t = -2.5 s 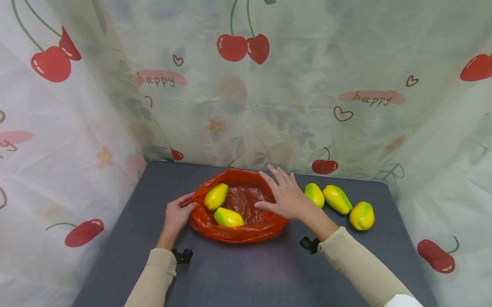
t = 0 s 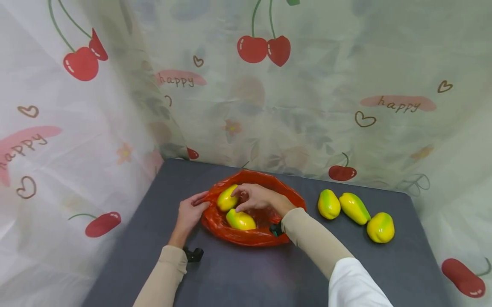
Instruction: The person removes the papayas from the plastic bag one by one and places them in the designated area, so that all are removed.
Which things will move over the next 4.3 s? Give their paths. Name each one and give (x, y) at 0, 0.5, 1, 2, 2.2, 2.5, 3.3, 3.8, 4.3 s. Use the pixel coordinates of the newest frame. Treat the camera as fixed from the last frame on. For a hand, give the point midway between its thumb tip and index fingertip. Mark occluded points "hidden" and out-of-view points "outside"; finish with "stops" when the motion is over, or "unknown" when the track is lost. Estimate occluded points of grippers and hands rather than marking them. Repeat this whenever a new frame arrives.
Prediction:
yellow-green papaya: (241, 221) (241, 221) (241, 221) (244, 216) (246, 212) (248, 208) (273, 197) (296, 196) (320, 205)
right hand: (235, 202) (235, 209) (234, 214) (238, 208) (240, 205) (243, 198) (269, 188) (292, 187) (316, 195)

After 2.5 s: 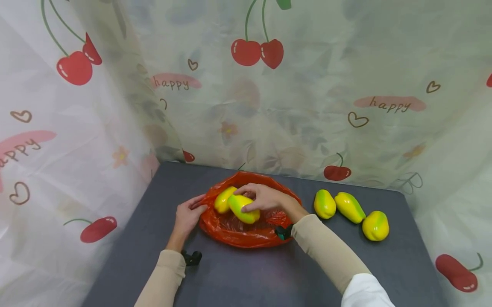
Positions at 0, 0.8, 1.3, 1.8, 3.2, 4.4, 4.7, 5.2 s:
yellow-green papaya: (244, 209) (269, 197) (291, 196) (315, 205) (343, 231) stops
right hand: (239, 200) (265, 189) (287, 187) (312, 195) (340, 218) (337, 210) (330, 203) (312, 200)

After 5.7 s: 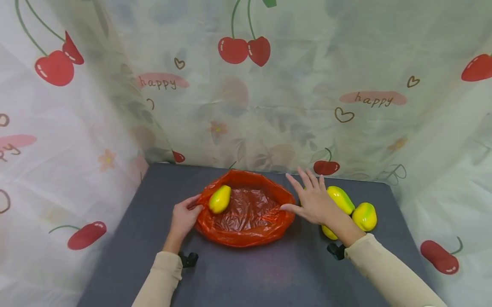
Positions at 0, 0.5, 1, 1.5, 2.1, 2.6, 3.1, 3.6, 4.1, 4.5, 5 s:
right hand: (283, 189) (260, 184) (241, 181) (229, 179) (219, 188) (215, 192) (216, 197) (218, 199) (219, 200) (221, 197) (223, 194)

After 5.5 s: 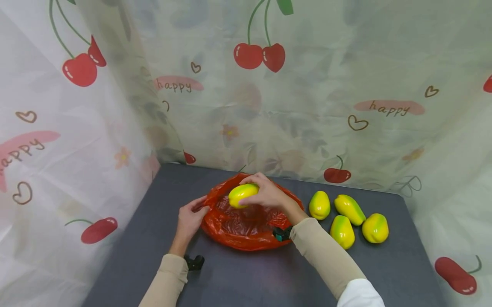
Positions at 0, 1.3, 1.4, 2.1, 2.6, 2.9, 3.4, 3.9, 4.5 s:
yellow-green papaya: (342, 232) (342, 232) (342, 232) (342, 232) (342, 232) (342, 232) (342, 232) (335, 230) (332, 228)
yellow-green papaya: (243, 195) (293, 196) (297, 196) (340, 206) (366, 219) (377, 231) (372, 241) (366, 241) (363, 243)
long yellow-green papaya: (350, 209) (350, 209) (350, 209) (350, 209) (350, 209) (350, 209) (350, 209) (351, 204) (359, 197)
right hand: (241, 192) (289, 189) (294, 189) (336, 198) (360, 211) (373, 223) (370, 234) (365, 233) (365, 234)

